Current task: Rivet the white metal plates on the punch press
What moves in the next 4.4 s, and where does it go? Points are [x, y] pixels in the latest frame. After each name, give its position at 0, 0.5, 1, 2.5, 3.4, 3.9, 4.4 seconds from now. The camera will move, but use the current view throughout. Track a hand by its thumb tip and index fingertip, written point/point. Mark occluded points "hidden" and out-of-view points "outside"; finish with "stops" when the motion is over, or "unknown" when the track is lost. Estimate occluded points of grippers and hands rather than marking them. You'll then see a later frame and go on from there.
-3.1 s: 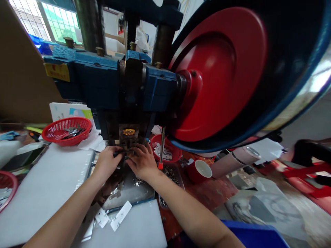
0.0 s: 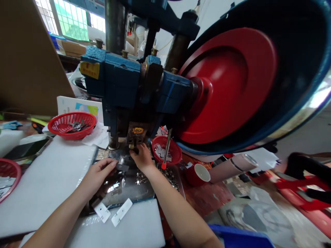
white metal plate: [121, 167] [129, 159] [131, 150] [128, 153] stops
left hand: [117, 162]/[118, 164] [126, 155]/[126, 152] [127, 150]/[128, 146] [122, 173]/[125, 168] [119, 166]/[119, 163] [123, 150]/[122, 150] [126, 150]/[127, 149]
right hand: [131, 151]/[130, 150] [134, 157]/[132, 156] [136, 148]/[134, 146] [141, 166]/[140, 165] [131, 152]/[129, 153] [128, 159]/[129, 155] [131, 159]/[130, 152]

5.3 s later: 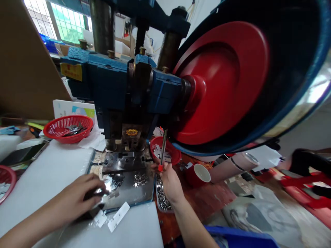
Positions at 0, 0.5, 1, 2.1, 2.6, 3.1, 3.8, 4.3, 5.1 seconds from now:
white metal plate: [100, 218] [102, 208] [120, 168] [108, 171] [126, 163] [126, 157] [127, 151] [125, 155] [125, 155]
left hand: [100, 193]/[106, 187] [100, 208]/[99, 210] [116, 166]/[119, 162] [112, 171]/[112, 170] [114, 165]/[120, 159] [123, 155]/[122, 157] [121, 151]/[120, 147] [122, 178]/[121, 179] [117, 182]/[116, 180]
right hand: [166, 162]/[153, 159] [146, 156]/[143, 152] unknown

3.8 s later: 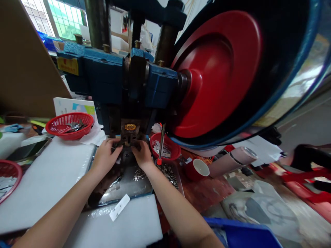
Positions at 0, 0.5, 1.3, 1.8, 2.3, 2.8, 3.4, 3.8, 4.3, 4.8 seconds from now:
left hand: [120, 147]/[120, 143] [122, 172]/[122, 174] [117, 176]/[117, 174] [117, 168]/[120, 168] [118, 147]/[120, 146] [122, 147]/[124, 146] [122, 147]/[124, 147] [119, 146]/[120, 145] [111, 145]/[111, 144] [106, 143]/[105, 141]
right hand: [134, 148]/[133, 145] [147, 159]/[143, 158] [139, 154]/[136, 155] [127, 153]/[125, 152] [127, 152]/[126, 153] [132, 151]/[128, 149] [127, 154]/[127, 150] [152, 152]/[148, 150] [163, 158]/[154, 158] [163, 158]/[156, 153]

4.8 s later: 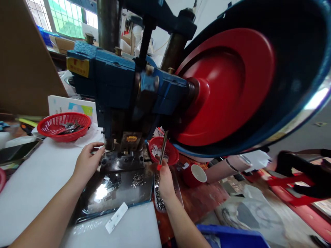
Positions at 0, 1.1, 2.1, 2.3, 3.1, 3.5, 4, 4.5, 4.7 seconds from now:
white metal plate: [116, 217] [117, 211] [122, 166] [120, 167] [123, 159] [126, 152] stops
left hand: [105, 146]/[103, 144] [118, 212]/[115, 215] [117, 166]/[117, 162] [116, 168]/[116, 166] [110, 167]/[116, 161] [113, 165]/[125, 156] [111, 173]/[115, 170] [114, 182]/[114, 177] [113, 182]/[113, 178]
right hand: [164, 164]/[156, 158] [136, 177]/[134, 178] [131, 157]/[127, 154] [128, 161]/[126, 160] [130, 158]/[125, 156] [129, 152]/[127, 148] [142, 157]/[139, 155] [141, 164]/[138, 161] [139, 167]/[136, 164]

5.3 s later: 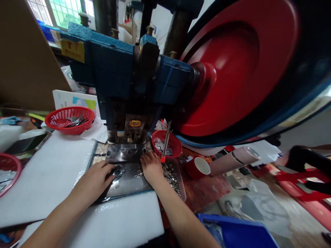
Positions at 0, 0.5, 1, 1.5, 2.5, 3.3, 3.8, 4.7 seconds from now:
left hand: [114, 173]/[116, 167] [111, 171]/[111, 173] [108, 163]/[111, 162] [122, 147]/[123, 146] [124, 143]/[126, 141] [123, 142]/[123, 141] [124, 143]/[125, 144] [115, 138]/[116, 137]
right hand: [141, 159]/[139, 159] [138, 146]/[136, 147] [129, 150]/[127, 148] [137, 146]/[132, 145] [135, 148]/[127, 145] [138, 149]/[129, 143] [137, 149]/[128, 144] [144, 148]/[139, 145]

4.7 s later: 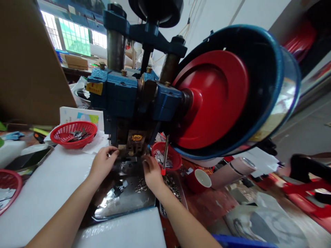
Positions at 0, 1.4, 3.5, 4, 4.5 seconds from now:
left hand: [117, 151]/[117, 150] [113, 171]/[114, 172] [149, 204]/[145, 195] unknown
right hand: [145, 161]/[140, 158] [154, 164]/[153, 159] unknown

